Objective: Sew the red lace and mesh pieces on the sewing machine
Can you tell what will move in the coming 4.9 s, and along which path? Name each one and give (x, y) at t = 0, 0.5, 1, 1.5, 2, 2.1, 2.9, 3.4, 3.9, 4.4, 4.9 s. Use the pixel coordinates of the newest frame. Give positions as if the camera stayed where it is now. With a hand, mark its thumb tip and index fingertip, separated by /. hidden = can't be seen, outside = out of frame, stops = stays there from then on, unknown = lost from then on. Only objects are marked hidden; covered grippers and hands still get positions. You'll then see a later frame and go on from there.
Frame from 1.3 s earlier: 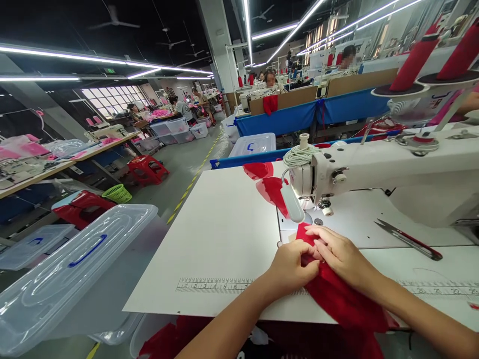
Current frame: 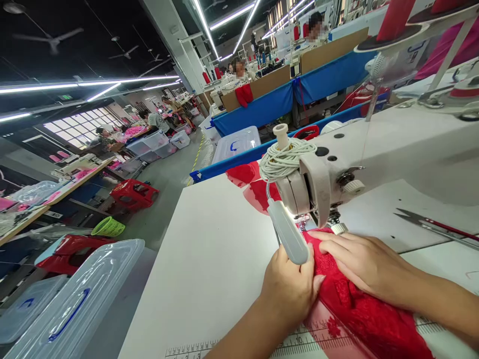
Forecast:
red lace and mesh piece: (356, 304) (356, 304) (357, 304) (360, 306) (361, 304) (360, 303) (362, 303) (358, 298) (358, 298) (356, 297) (352, 293)
left hand: (320, 273)/(311, 246) (321, 270)/(312, 243) (324, 270)/(312, 243) (347, 302)/(314, 244) (346, 309)/(318, 273) (340, 298)/(315, 278) (355, 314)/(320, 252) (336, 282)/(313, 241) (337, 288)/(319, 269) (356, 319)/(320, 253) (352, 305)/(318, 250)
right hand: (335, 253)/(317, 257) (335, 248)/(324, 256) (336, 246)/(320, 250) (334, 245)/(316, 246) (333, 255)/(318, 249) (341, 258)/(323, 260) (347, 254)/(329, 261) (343, 244)/(326, 254) (345, 251)/(318, 254) (347, 256)/(329, 263) (345, 249)/(332, 260)

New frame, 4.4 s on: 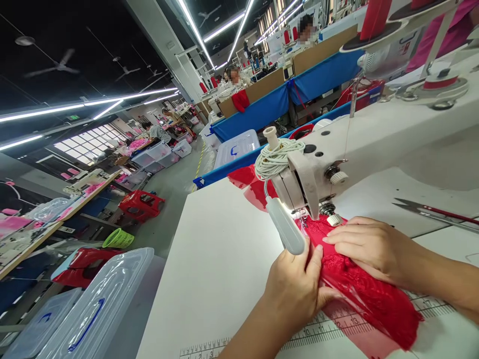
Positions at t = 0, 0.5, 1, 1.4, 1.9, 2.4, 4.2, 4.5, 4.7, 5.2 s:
red lace and mesh piece: (358, 286) (354, 282) (349, 275) (347, 271) (345, 274) (346, 274) (334, 255) (334, 259) (334, 255) (327, 248)
left hand: (357, 306)/(321, 247) (354, 293)/(320, 243) (343, 276)/(313, 235) (345, 282)/(316, 238) (336, 277)/(317, 242) (343, 284)/(315, 242) (346, 296)/(328, 303) (332, 294)/(332, 307) (321, 276)/(325, 286) (324, 268)/(324, 275)
right hand: (348, 248)/(331, 256) (345, 241)/(333, 253) (340, 237)/(316, 239) (345, 232)/(317, 235) unknown

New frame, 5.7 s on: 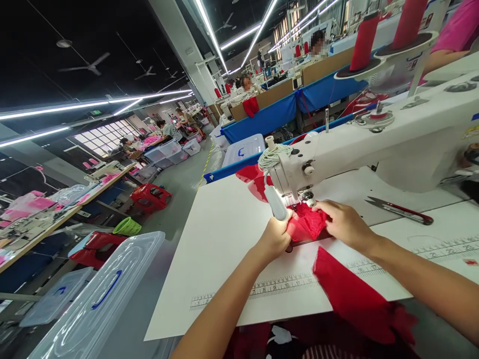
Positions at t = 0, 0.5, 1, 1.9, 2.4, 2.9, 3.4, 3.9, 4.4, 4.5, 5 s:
left hand: (290, 224)/(293, 229) (296, 222)/(292, 230) (303, 228)/(288, 225) (286, 226)/(290, 232) (294, 227)/(298, 230) (321, 256)/(301, 223) (320, 255)/(301, 224) (320, 258)/(299, 221) (318, 252)/(299, 218) (318, 252)/(299, 218) (321, 258)/(303, 224)
right hand: (325, 216)/(314, 215) (311, 220)/(325, 228) (318, 219)/(331, 222) (308, 228)/(312, 233) (315, 217)/(319, 232) (314, 225)/(315, 232) unknown

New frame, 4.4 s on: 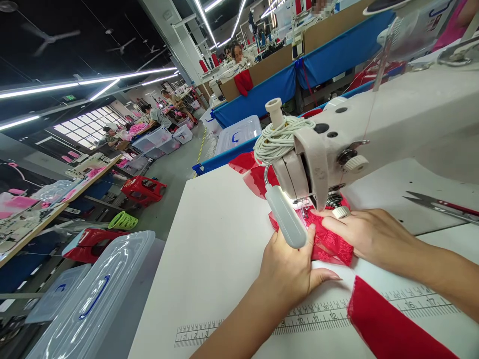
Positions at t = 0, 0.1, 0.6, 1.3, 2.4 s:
red lace and mesh piece: (323, 238) (323, 236) (327, 242) (325, 240) (321, 226)
left hand: (348, 280)/(314, 225) (349, 281)/(314, 224) (360, 301)/(320, 233) (354, 290)/(317, 230) (304, 236)/(320, 238)
right hand: (335, 229)/(329, 234) (339, 231)/(329, 234) (362, 236)/(350, 248) (357, 231)/(344, 241) (339, 231)/(337, 241)

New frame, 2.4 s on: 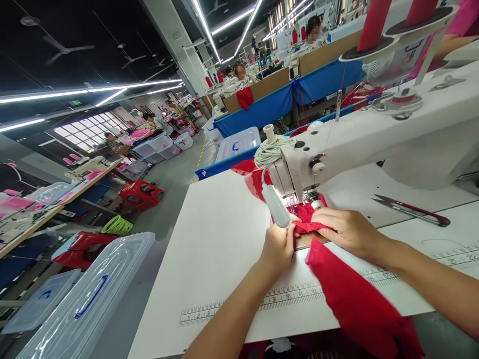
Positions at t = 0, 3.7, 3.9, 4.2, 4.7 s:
left hand: (292, 227)/(304, 229) (326, 265)/(309, 235) (322, 261)/(307, 232) (323, 259)/(304, 226) (334, 271)/(306, 231)

